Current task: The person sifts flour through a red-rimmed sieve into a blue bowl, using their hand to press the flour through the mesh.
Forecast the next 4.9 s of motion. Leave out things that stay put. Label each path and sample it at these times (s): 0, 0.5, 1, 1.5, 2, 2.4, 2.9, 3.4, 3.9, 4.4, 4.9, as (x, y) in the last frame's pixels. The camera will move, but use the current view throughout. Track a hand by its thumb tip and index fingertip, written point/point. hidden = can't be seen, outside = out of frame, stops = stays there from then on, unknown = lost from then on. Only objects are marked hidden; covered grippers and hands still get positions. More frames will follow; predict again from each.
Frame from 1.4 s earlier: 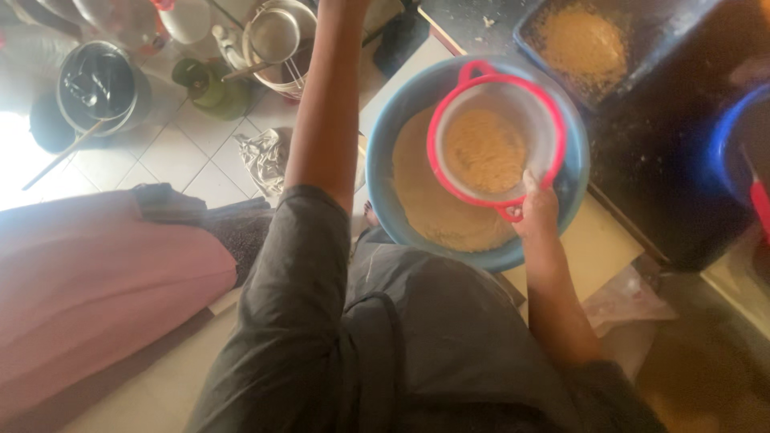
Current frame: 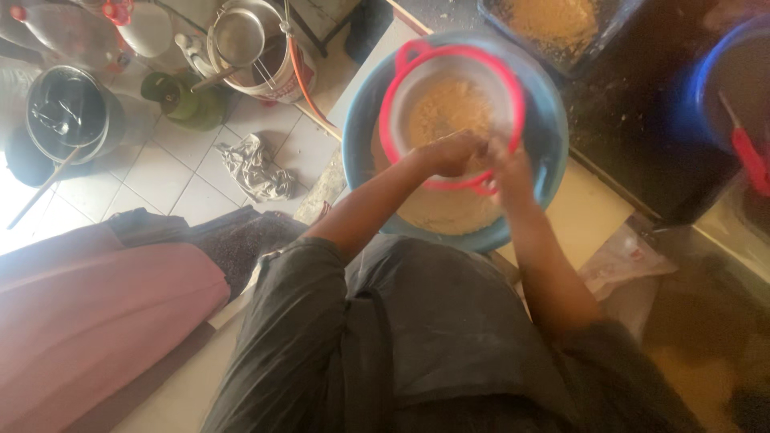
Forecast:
red-rimmed mesh sieve: (452, 117) (470, 119) (462, 122) (459, 126) (461, 126) (468, 131) (455, 140) (458, 133) (439, 144) (474, 121) (472, 120)
left hand: (463, 157)/(480, 149) (443, 128)/(444, 125) (444, 109)/(443, 104) (461, 112)/(477, 103) (463, 115)/(461, 113) (384, 51)/(374, 34) (477, 158)/(483, 112) (457, 143)/(460, 108) (466, 150)/(475, 141) (442, 121)/(461, 114) (432, 121)/(431, 118)
right hand: (496, 146)/(496, 141) (512, 147)/(510, 143) (506, 146)/(505, 139) (504, 148)/(504, 148) (505, 149)/(503, 145) (509, 155)/(510, 149) (498, 164)/(505, 146) (502, 156)/(506, 141) (482, 161)/(482, 150) (517, 147)/(513, 144) (515, 146)/(512, 143)

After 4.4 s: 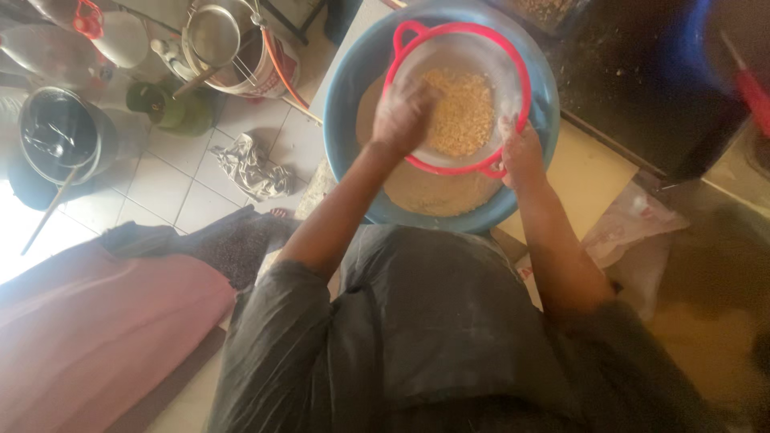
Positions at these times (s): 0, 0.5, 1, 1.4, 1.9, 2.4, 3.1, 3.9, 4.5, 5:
red-rimmed mesh sieve: (457, 99) (455, 99) (453, 99) (454, 95) (450, 96) (456, 105) (435, 119) (459, 101) (461, 96) (467, 87)
left hand: (423, 104)/(441, 94) (413, 106)/(412, 102) (445, 126)/(444, 128) (434, 129)/(443, 129) (436, 136)/(453, 133) (394, 113)/(399, 111) (456, 125)/(463, 91) (441, 131)/(443, 96) (443, 116)/(444, 109) (399, 88)/(370, 71)
right hand: (505, 121)/(501, 118) (502, 120)/(499, 117) (502, 121)/(502, 111) (503, 116)/(502, 105) (498, 117)/(498, 110) (500, 125)/(499, 119) (486, 130)/(490, 118) (501, 115)/(499, 115) (502, 106)/(501, 112) (501, 120)/(503, 118)

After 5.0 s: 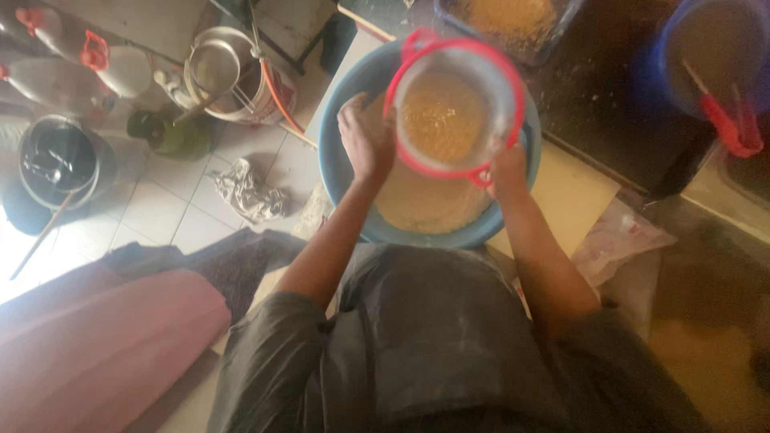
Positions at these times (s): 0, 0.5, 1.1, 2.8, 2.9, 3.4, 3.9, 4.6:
red-rimmed mesh sieve: (455, 108) (461, 104) (436, 119) (635, 37) (637, 51) (684, 97) (618, 109) (420, 133)
left hand: (389, 110)/(361, 95) (359, 111)/(361, 111) (364, 101)/(369, 102) (487, 170)/(491, 139) (477, 173)/(480, 157) (473, 152)/(477, 139) (473, 129)/(471, 111) (389, 143)/(354, 142)
right hand: (488, 139)/(490, 137) (488, 144)/(486, 139) (486, 140)/(487, 119) (677, 16)/outside (682, 49)/(739, 28) (697, 179)/(761, 154) (632, 182)/(680, 147) (472, 146)/(459, 105)

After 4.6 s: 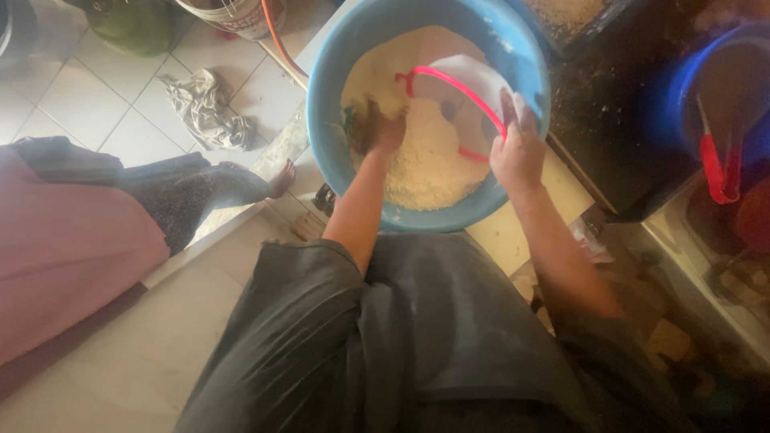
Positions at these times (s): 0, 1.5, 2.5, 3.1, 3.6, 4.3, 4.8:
red-rimmed mesh sieve: (455, 108) (437, 116) (451, 110) (477, 85) (474, 96) (453, 99) (478, 88)
left hand: (406, 110)/(367, 97) (494, 151)/(483, 103) (467, 143)/(489, 84) (461, 143)/(479, 111) (460, 120)/(473, 104) (471, 139)/(485, 120) (456, 124)/(474, 109)
right hand: (504, 136)/(508, 88) (485, 142)/(491, 120) (491, 146)/(495, 132) (506, 129)/(506, 121) (509, 123)/(506, 128) (504, 131)/(499, 134) (517, 128)/(510, 131)

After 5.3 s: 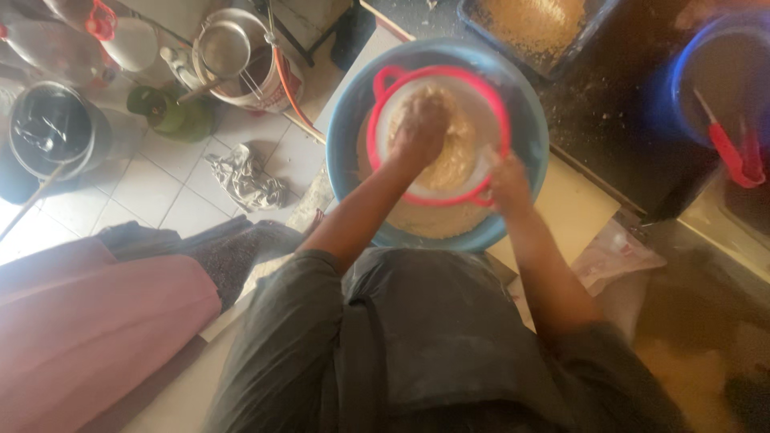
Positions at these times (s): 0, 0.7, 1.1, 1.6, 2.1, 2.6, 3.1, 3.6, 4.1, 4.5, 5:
red-rimmed mesh sieve: (439, 135) (454, 119) (429, 130) (455, 119) (432, 138) (439, 123) (451, 116) (450, 115) (440, 119) (447, 116) (442, 129)
left hand: (436, 136)/(445, 120) (454, 161)/(469, 146) (453, 152)/(469, 139) (440, 149)/(448, 143) (440, 142)/(449, 131) (468, 159)/(473, 151) (427, 121)/(435, 111) (446, 120)/(445, 121) (463, 128)/(463, 133) (423, 108)/(425, 108) (425, 98)/(430, 54)
right hand: (487, 150)/(482, 151) (482, 147)/(476, 146) (482, 142)/(476, 145) (498, 139)/(492, 139) (484, 147)/(476, 143) (491, 141)/(486, 143) (500, 134)/(495, 136) (495, 135)/(491, 135) (491, 136)/(484, 134) (495, 135)/(491, 135) (476, 160)/(480, 149)

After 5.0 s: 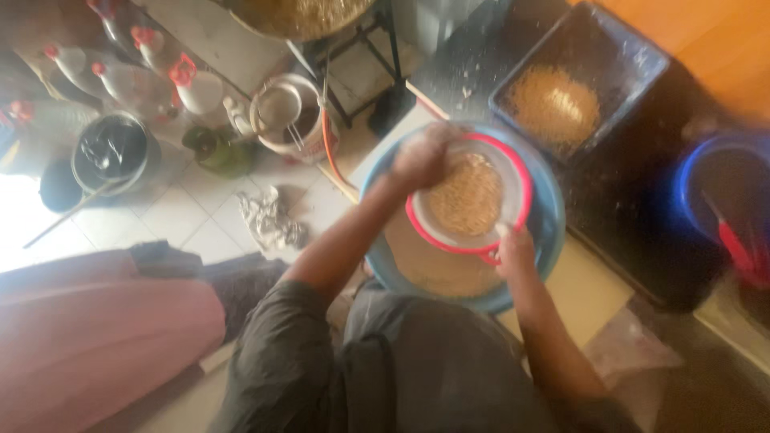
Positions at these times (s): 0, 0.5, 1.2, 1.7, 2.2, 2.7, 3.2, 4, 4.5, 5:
left hand: (459, 164)/(469, 129) (473, 207)/(487, 170) (469, 217)/(484, 207) (456, 203)/(459, 197) (454, 171)/(460, 165) (459, 162)/(458, 159) (450, 167)/(452, 160) (470, 174)/(473, 172) (471, 210)/(475, 210) (421, 152)/(424, 144)
right hand: (499, 225)/(503, 215) (495, 227)/(496, 221) (508, 209)/(508, 207) (517, 212)/(515, 213) (516, 208)/(512, 202) (516, 209)/(513, 200) (515, 208)/(511, 207) (519, 206)/(514, 205) (517, 206)/(512, 203) (516, 218)/(516, 212)

